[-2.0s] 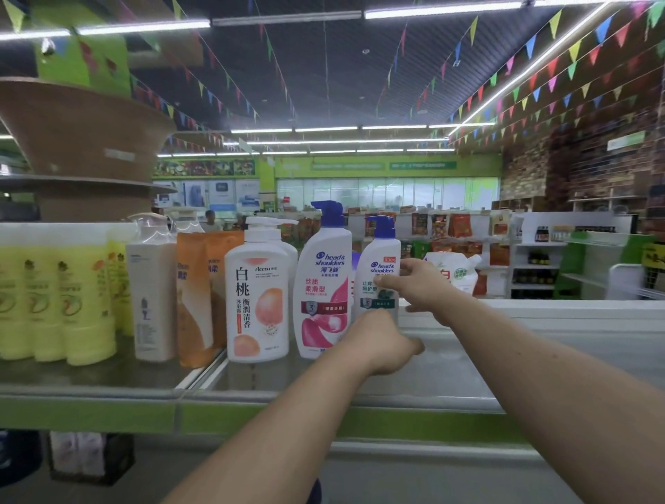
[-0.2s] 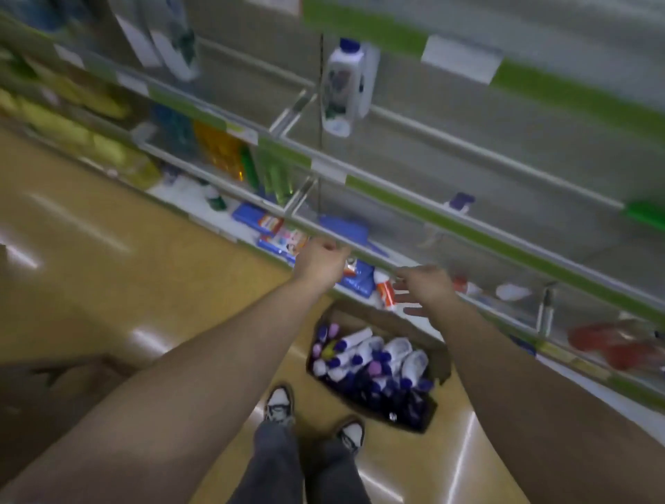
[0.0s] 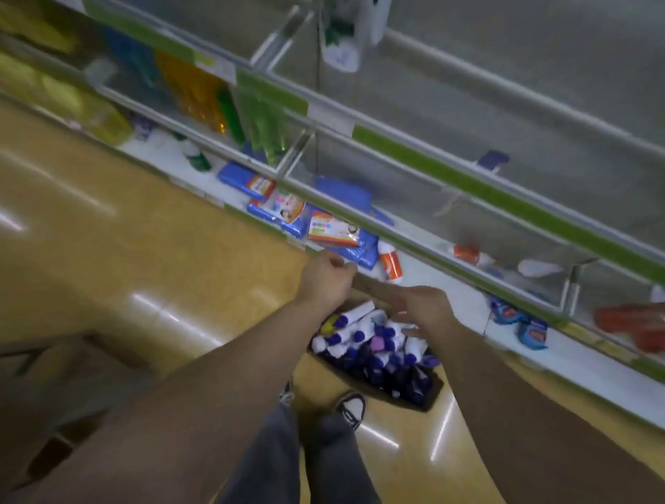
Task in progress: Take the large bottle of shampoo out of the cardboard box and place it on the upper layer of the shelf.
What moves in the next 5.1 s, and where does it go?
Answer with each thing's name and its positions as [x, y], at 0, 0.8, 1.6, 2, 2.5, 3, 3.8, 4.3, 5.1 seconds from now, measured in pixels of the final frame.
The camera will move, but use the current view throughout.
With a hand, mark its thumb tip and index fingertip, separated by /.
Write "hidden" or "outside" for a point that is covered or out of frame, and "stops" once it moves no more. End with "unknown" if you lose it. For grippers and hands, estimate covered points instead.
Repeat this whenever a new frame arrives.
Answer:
white shampoo pump bottle with green label: [369, 325] [369, 325] [373, 321] [389, 312] [505, 260] hidden hidden hidden hidden
left hand: [354, 265]/[348, 268] [341, 330]/[339, 326] [346, 328]/[344, 321] [368, 322]/[368, 306] [454, 303]/[459, 245] unknown
right hand: [391, 294]/[391, 297] [359, 342]/[357, 328] [378, 324]/[376, 327] [390, 321]/[401, 325] [612, 242]/[650, 215] unknown

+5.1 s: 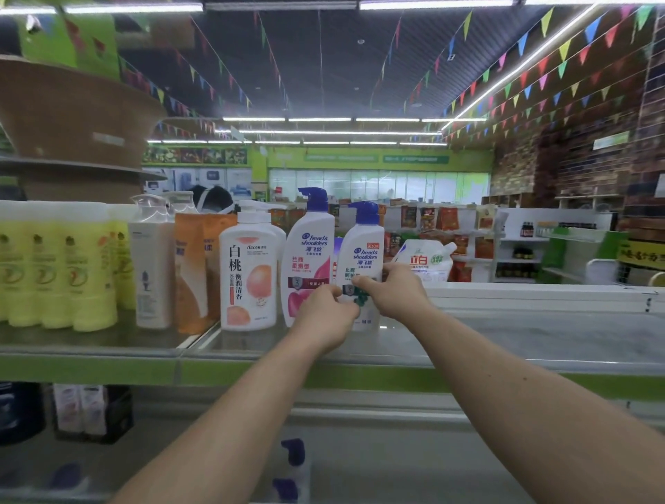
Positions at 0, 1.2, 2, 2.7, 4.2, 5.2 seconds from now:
left hand: [356, 301]/[341, 282] [413, 358]/[409, 361] outside outside outside outside
right hand: [355, 275]/[363, 273] [498, 327]/[502, 341] outside outside outside outside

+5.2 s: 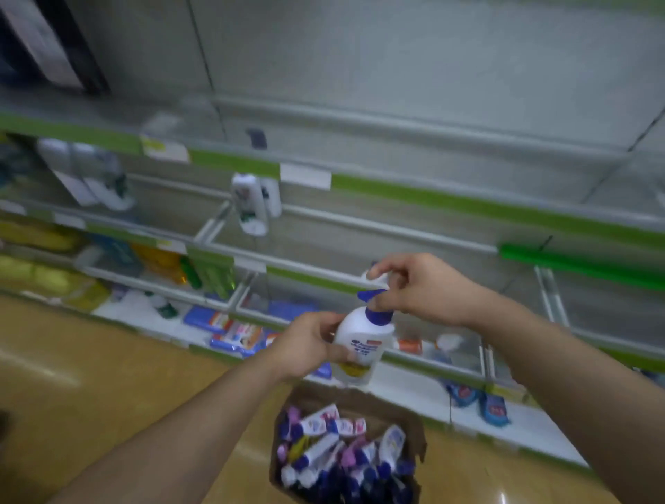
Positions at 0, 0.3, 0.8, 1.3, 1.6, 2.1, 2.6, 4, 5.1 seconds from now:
white shampoo pump bottle with yellow label: [362, 341] [371, 264] outside outside outside outside outside outside outside
left hand: [350, 361]/[356, 332] [355, 286]/[366, 249] outside outside outside outside outside [295, 93]/[288, 104] [307, 346]/[306, 345]
right hand: [370, 305]/[372, 284] [380, 250]/[388, 207] outside outside outside outside outside [390, 83]/[402, 96] [341, 356]/[347, 375]

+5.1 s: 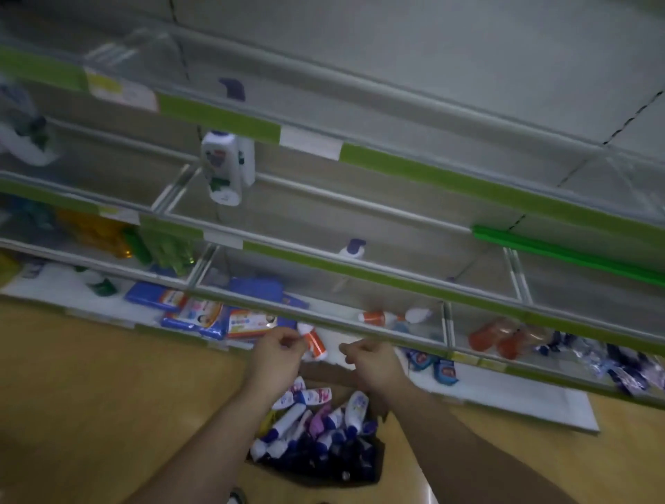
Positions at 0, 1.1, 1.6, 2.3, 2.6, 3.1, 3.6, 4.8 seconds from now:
white shampoo pump bottle with yellow label and red sticker: [355, 412] [348, 409] [351, 408] [370, 382] [402, 345] [609, 144] hidden outside
left hand: [303, 337]/[301, 336] [297, 443]/[294, 435] [302, 454]/[301, 446] [333, 403]/[326, 393] [376, 374]/[376, 328] [460, 236]/[467, 199] outside outside
right hand: [340, 346]/[346, 364] [339, 429]/[353, 424] [343, 427]/[350, 415] [378, 381]/[382, 371] [434, 329]/[429, 305] outside unknown

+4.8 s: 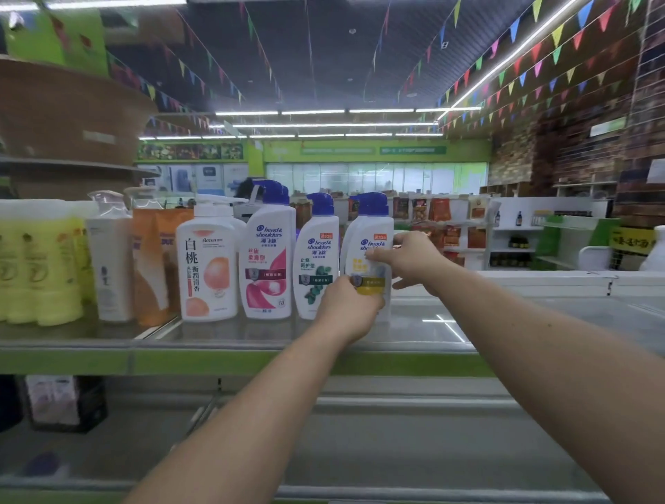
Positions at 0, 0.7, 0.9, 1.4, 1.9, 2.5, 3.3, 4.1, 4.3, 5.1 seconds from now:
left hand: [381, 296]/[373, 288] [380, 294]/[365, 279] [381, 295]/[360, 275] [378, 316]/[352, 298] outside outside outside outside outside outside
right hand: [366, 252]/[373, 250] [359, 251]/[367, 252] [370, 256]/[380, 256] [442, 279]/[436, 281] [505, 474]/[492, 472] outside outside outside outside outside

